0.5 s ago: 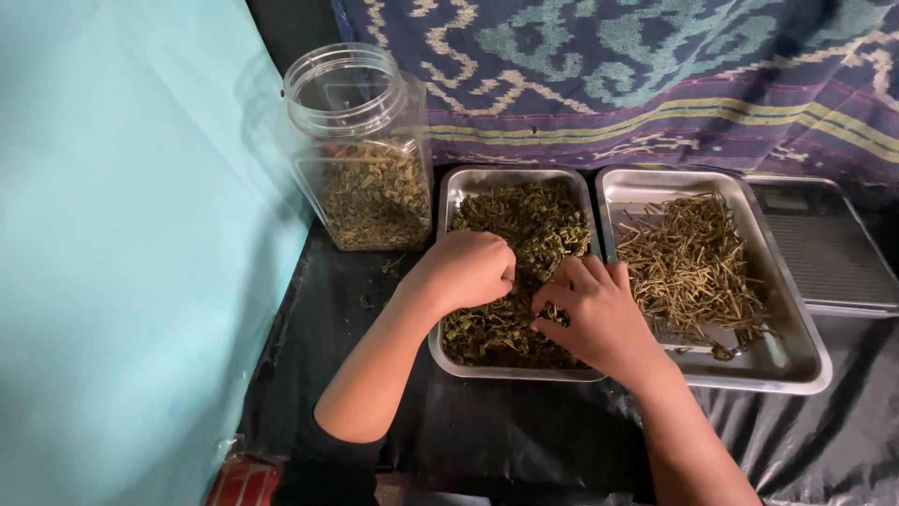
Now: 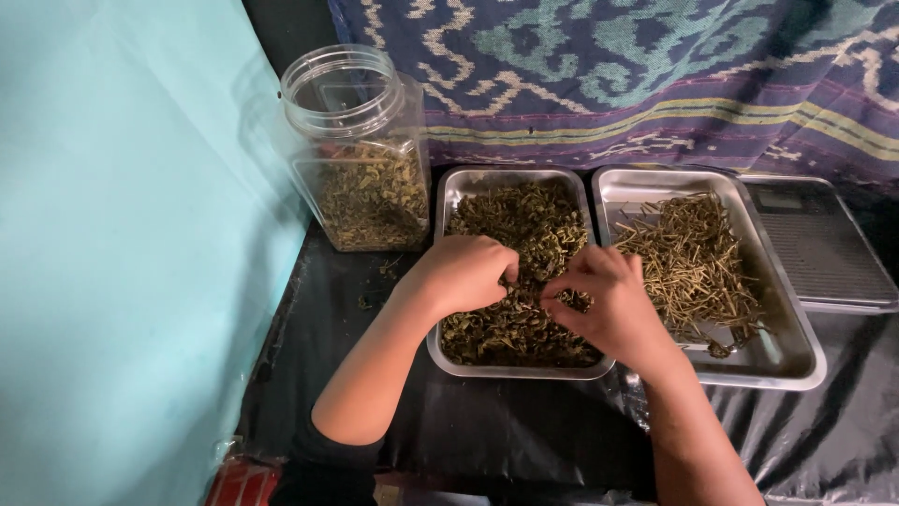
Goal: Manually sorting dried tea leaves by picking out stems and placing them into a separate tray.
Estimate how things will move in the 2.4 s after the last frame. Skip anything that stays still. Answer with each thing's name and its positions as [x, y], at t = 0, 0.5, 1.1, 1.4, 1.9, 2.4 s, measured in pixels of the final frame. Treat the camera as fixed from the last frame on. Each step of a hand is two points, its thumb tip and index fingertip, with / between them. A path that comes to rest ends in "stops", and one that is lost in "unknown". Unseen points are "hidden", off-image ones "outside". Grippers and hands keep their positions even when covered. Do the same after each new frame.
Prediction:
thin dried tea stem: hidden hidden [537, 286] [575, 260] hidden hidden
left hand: [492, 285]/[499, 286] [502, 291]/[496, 313] [523, 273]/[518, 285] [498, 283]/[511, 291] [517, 292]/[531, 296] [519, 292]/[529, 295]
right hand: [548, 305]/[552, 297] [644, 266]/[655, 218] [548, 291]/[550, 282] [584, 271]/[584, 265] [565, 324]/[565, 312] [560, 319]/[562, 308]

